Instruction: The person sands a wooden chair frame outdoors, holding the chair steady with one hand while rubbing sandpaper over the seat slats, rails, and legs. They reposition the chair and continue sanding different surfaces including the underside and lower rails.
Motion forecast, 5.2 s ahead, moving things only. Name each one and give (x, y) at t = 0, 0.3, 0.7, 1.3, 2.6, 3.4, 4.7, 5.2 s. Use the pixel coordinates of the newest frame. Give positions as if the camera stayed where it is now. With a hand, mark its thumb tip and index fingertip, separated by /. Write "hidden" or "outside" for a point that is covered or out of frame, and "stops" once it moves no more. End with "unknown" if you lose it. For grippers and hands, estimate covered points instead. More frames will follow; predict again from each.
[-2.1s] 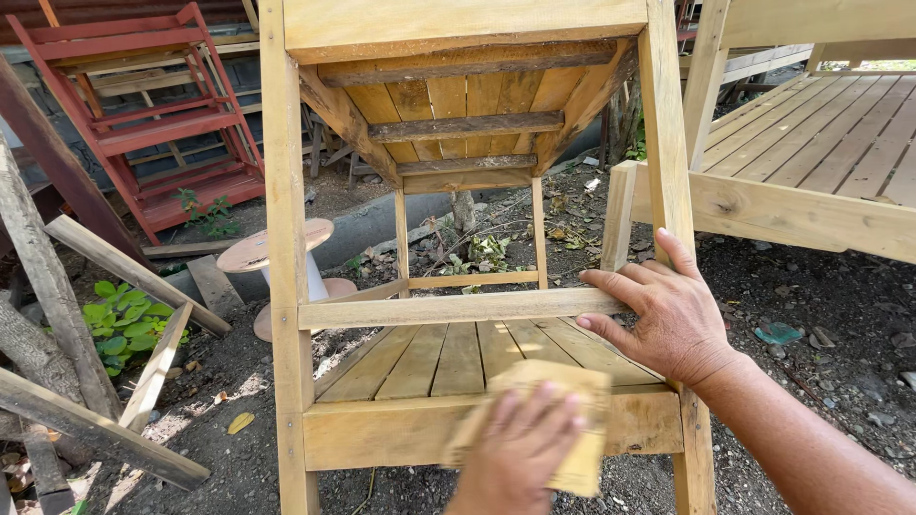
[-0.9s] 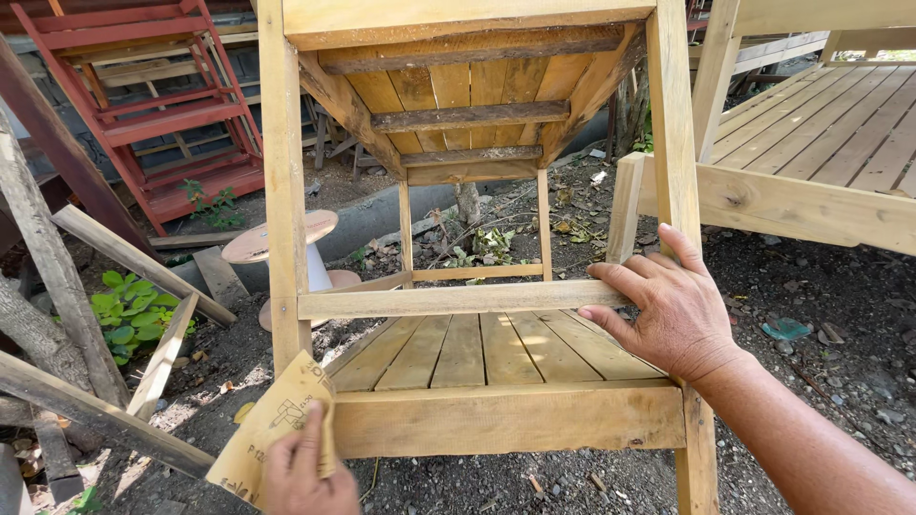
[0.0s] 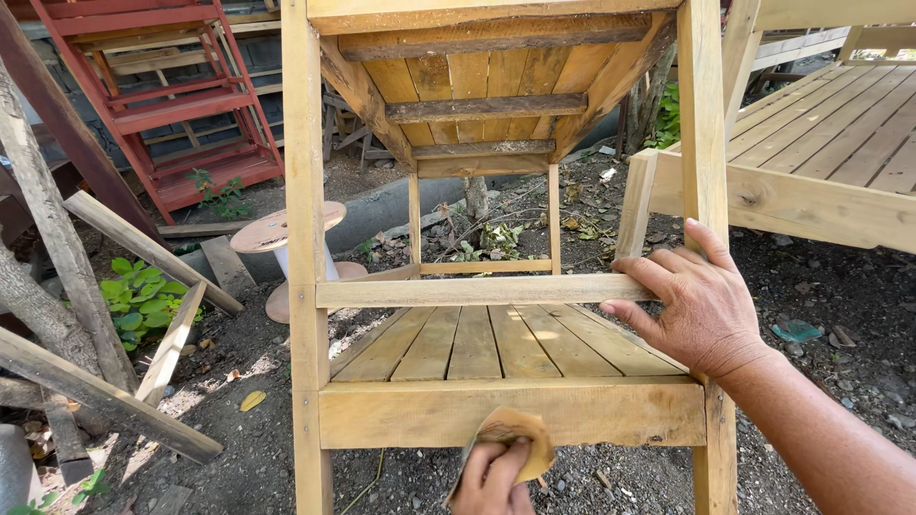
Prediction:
sheet of sandpaper: (508, 443) (355, 421) (305, 419) (341, 408) (486, 449) (640, 449) (501, 407) (437, 394)
left hand: (515, 459)/(526, 426) (408, 456)/(399, 415) (377, 418)/(369, 395) (385, 429)/(387, 397) (517, 428)/(518, 426) (643, 459)/(661, 437) (513, 430)/(512, 397) (502, 413)/(495, 350)

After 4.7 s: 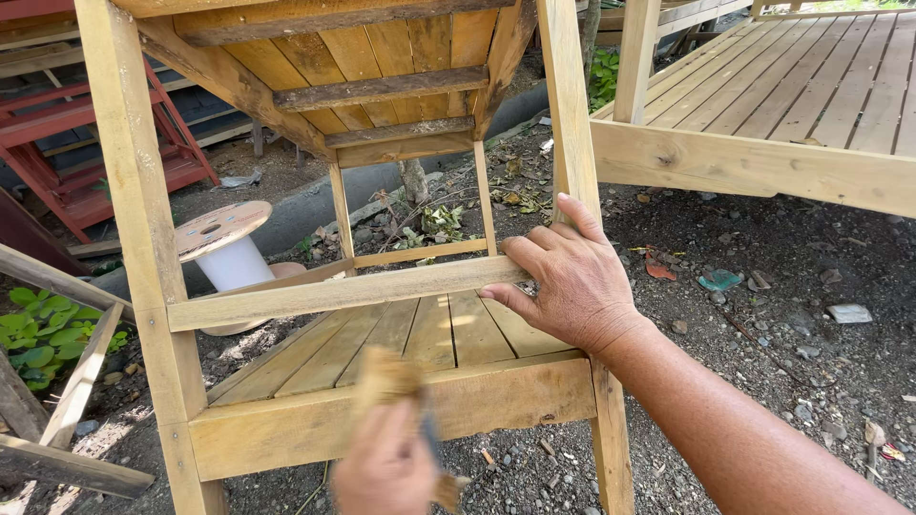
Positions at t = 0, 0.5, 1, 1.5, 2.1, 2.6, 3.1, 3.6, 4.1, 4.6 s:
sheet of sandpaper: (398, 408) (319, 407) (339, 412) (501, 416) (451, 407) (461, 398) (435, 393) (236, 420) (487, 374) (478, 375)
left hand: (412, 429)/(407, 396) (396, 415)/(380, 351) (395, 429)/(401, 381) (516, 444)/(543, 401) (475, 439)/(504, 390) (480, 439)/(502, 378) (467, 425)/(468, 358) (294, 435)/(289, 385) (513, 405)/(514, 361) (509, 423)/(519, 356)
right hand: (484, 289)/(511, 252) (483, 289)/(515, 257) (497, 291)/(503, 245) (493, 290)/(507, 246) (493, 291)/(506, 246) (496, 289)/(507, 246) (494, 287)/(507, 246) (494, 288)/(508, 245) (498, 290)/(506, 244) (500, 275)/(505, 243)

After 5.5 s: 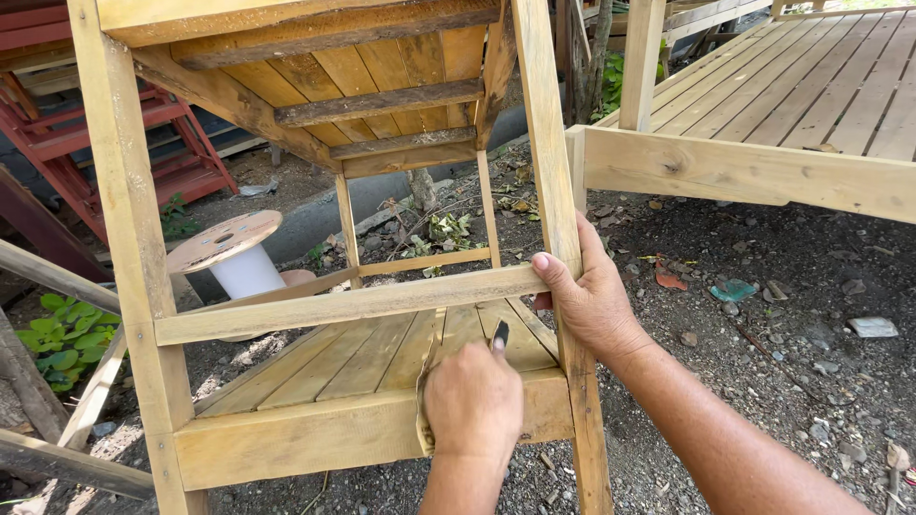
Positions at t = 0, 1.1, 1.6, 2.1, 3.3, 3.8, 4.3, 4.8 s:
sheet of sandpaper: (458, 383) (559, 359) (575, 400) (597, 441) (596, 462) (588, 498) outside (576, 473)
left hand: (501, 346)/(502, 372) (589, 388)/(598, 340) (599, 447)/(603, 408) (615, 487)/(622, 442) (600, 510)/(616, 472) outside outside (579, 439)/(592, 427)
right hand: (535, 257)/(561, 207) (537, 255)/(545, 248) (538, 253)/(548, 249) (530, 240)/(543, 254) (537, 239)/(544, 253) (535, 237)/(544, 254) (538, 237)/(546, 257) (538, 238)/(548, 261)

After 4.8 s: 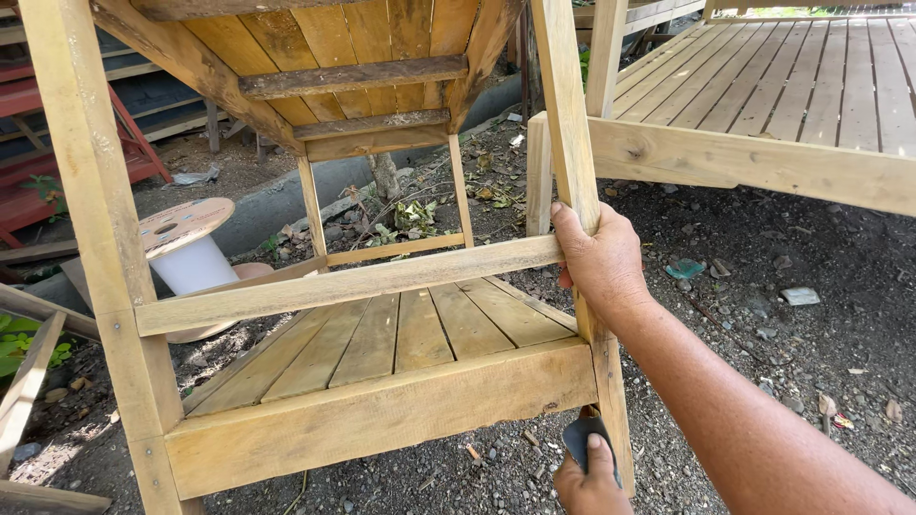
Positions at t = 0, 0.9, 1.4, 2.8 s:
sheet of sandpaper: (588, 441) (590, 448) (582, 449) (591, 479)
left hand: (591, 408)/(598, 396) (583, 401)/(593, 392) (590, 420)/(592, 400) (599, 453)/(598, 443)

